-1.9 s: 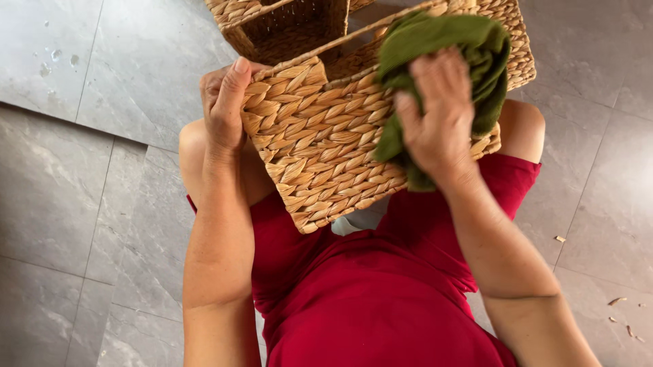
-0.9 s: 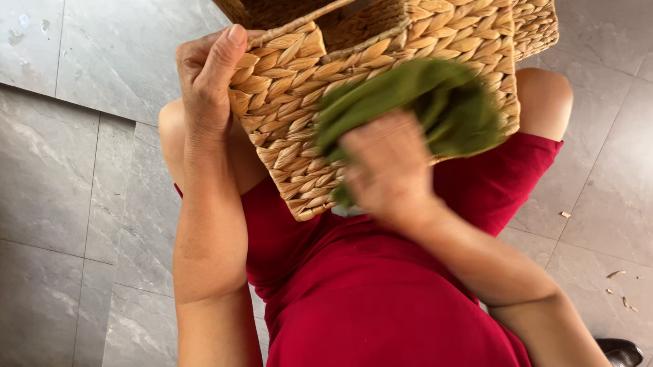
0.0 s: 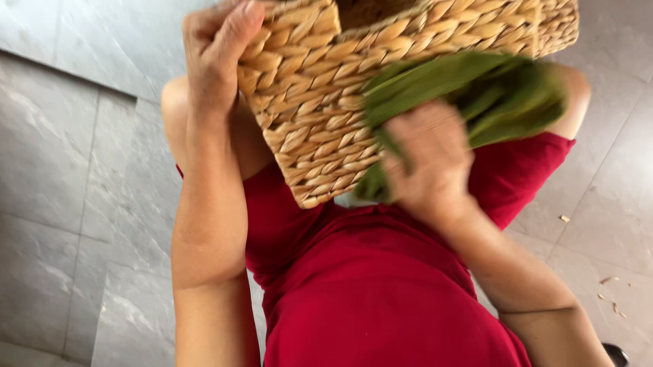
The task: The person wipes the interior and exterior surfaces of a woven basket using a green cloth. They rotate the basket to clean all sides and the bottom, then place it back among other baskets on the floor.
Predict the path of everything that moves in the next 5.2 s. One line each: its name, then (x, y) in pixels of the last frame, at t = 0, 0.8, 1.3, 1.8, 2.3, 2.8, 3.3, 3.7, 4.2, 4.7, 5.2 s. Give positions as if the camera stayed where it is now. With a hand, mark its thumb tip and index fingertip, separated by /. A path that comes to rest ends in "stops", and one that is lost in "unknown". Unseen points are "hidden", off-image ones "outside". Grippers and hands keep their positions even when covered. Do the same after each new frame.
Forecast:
rectangular woven basket: (388, 76) (377, 78) (381, 68) (377, 69) (375, 69) (373, 71) (375, 76) (375, 75) (378, 73) (344, 57) (319, 83)
green cloth: (454, 104) (463, 69) (354, 104) (452, 73) (382, 77) (388, 84) (435, 44) (325, 130) (451, 74) (454, 51) (440, 84)
left hand: (251, 7)/(260, 30) (246, 13)/(267, 19) (247, 15)/(266, 24) (241, 8)/(263, 18) (240, 21)/(253, 21) (231, 14)/(250, 23) (241, 18)/(256, 22) (238, 7)/(258, 21) (241, 15)/(256, 19) outside outside/(306, 0)
right hand: (391, 153)/(393, 127) (408, 108)/(422, 78) (349, 155)/(341, 131) (388, 119)/(387, 90) (380, 116)/(368, 86) (340, 137)/(331, 124) (445, 55)/(450, 27) (303, 174)/(290, 166) (461, 102)/(455, 87) (473, 33)/(482, 18) (436, 65)/(427, 49)

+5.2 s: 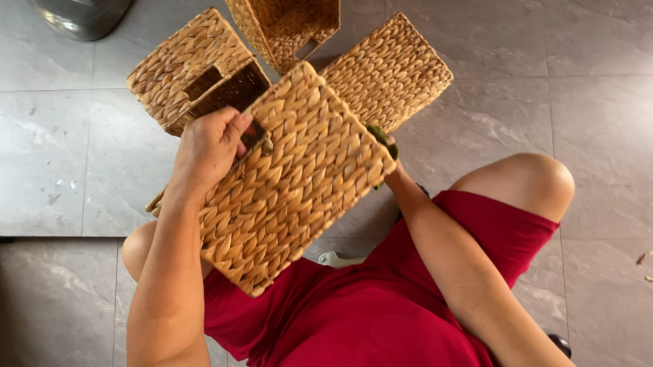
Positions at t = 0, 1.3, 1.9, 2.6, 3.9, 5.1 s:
rectangular woven basket: (281, 178) (301, 150) (301, 139) (303, 141) (304, 133) (309, 130)
green cloth: (382, 143) (427, 72) (390, 49) (419, 61) (270, 118) (281, 111)
left hand: (249, 115)/(246, 131) (164, 157)/(178, 152) (156, 140)/(170, 115) (168, 139)/(162, 117) (168, 126)/(122, 94) (165, 125)/(133, 95)
right hand: (371, 131)/(361, 123) (437, 47)/(427, 47) (386, 44)/(388, 34) (421, 34)/(434, 22) (243, 182)/(232, 157) (254, 161)/(248, 127)

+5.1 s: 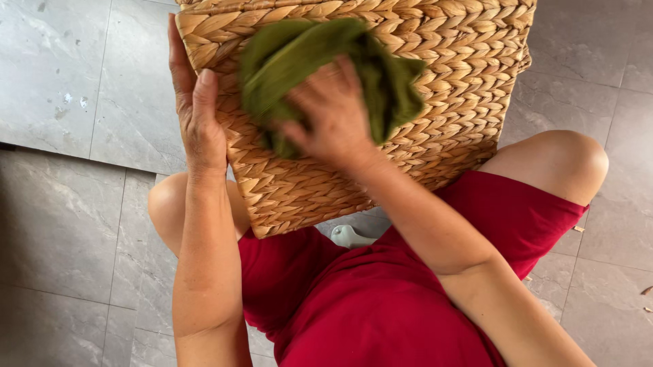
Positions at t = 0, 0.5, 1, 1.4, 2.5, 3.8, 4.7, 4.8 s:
green cloth: (326, 76) (480, 42) (320, 121) (509, 86) (473, 138) (365, 66) (442, 35) (356, 43)
left hand: (208, 72)/(175, 29) (225, 77)/(192, 29) (211, 80)/(174, 28) (221, 79)/(189, 35) (218, 80)/(186, 37) (211, 78)/(176, 30) (219, 76)/(189, 27) (218, 76)/(188, 29)
right hand: (287, 126)/(288, 88) (447, 43)/(486, 34) (296, 190)/(297, 166) (489, 89)/(515, 84) (439, 150)/(459, 130) (282, 111)/(316, 79) (371, 53)/(415, 21) (272, 100)/(295, 61)

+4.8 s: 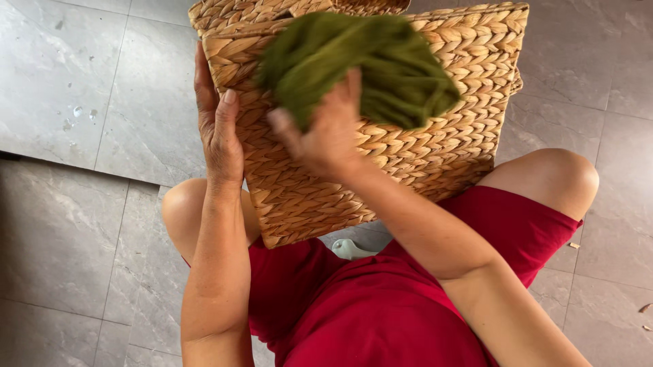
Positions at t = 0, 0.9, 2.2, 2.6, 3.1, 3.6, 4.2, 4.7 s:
rectangular woven basket: (362, 122) (372, 112) (374, 117) (375, 127) (378, 127) (366, 121) (335, 137) (330, 134)
green cloth: (357, 69) (479, 68) (402, 135) (350, 160) (464, 145) (331, 200) (453, 157) (363, 146)
left hand: (228, 97)/(202, 55) (230, 101)/(213, 59) (227, 101)/(212, 60) (221, 102)/(212, 69) (247, 103)/(227, 69) (226, 105)/(198, 72) (211, 106)/(177, 65) (204, 109)/(168, 67)
right hand: (277, 120)/(300, 85) (444, 67)/(480, 49) (347, 167)/(359, 145) (305, 217)/(323, 188) (440, 161)/(458, 137) (299, 255)/(284, 223) (417, 171)/(435, 162) (337, 174)/(335, 135)

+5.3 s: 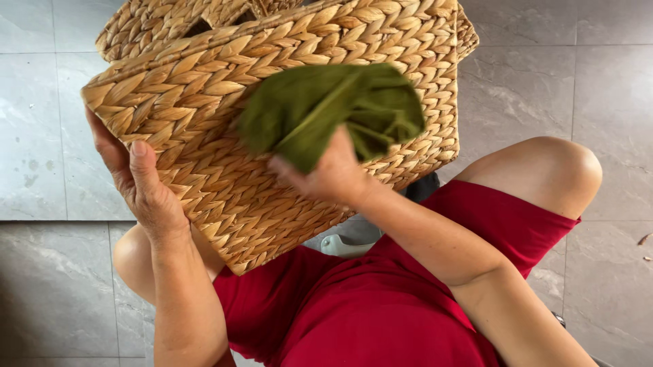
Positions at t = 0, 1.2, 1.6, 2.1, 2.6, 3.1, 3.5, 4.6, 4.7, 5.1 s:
rectangular woven basket: (288, 127) (311, 119) (312, 118) (320, 111) (325, 115) (323, 114) (320, 113) (361, 74) stops
green cloth: (329, 110) (271, 85) (338, 44) (408, 51) (262, 102) (445, 30) (270, 152) (460, 44) (459, 45) (452, 49)
left hand: (140, 144)/(95, 107) (135, 140)/(121, 97) (156, 138)/(133, 100) (149, 131)/(137, 87) (161, 136)/(138, 103) (173, 127)/(142, 88) (160, 131)/(129, 86) unknown
right hand: (280, 163)/(282, 138) (211, 141)/(216, 125) (319, 85)/(346, 41) (361, 62)/(369, 58) (243, 152)/(236, 131) (406, 48)/(415, 37) (241, 215)/(226, 196) (448, 50)/(455, 43) (445, 50)/(453, 42) (438, 55)/(440, 50)

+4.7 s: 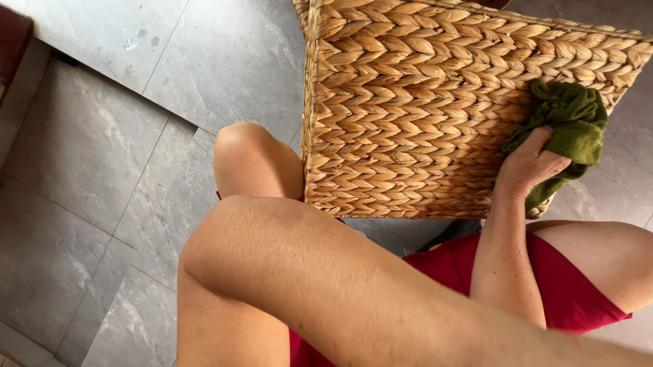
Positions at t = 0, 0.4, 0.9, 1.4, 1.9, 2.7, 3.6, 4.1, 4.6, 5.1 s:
rectangular woven basket: (454, 112) (452, 114) (452, 116) (450, 121) (454, 110) (445, 125) (441, 137) (451, 130) (460, 130) (440, 129)
green cloth: (561, 133) (553, 133) (550, 132) (546, 138) (379, 139) (519, 175) (477, 194) (426, 185) (454, 167) (346, 115)
right hand: (546, 130)/(556, 127) (538, 131)/(541, 128) (537, 130)/(546, 127) (521, 132)/(528, 127) (333, 176)/(335, 158) (473, 181)/(489, 170) (460, 206)/(464, 187) (403, 206)/(419, 179) (438, 176)/(460, 151) (324, 146)/(336, 113)

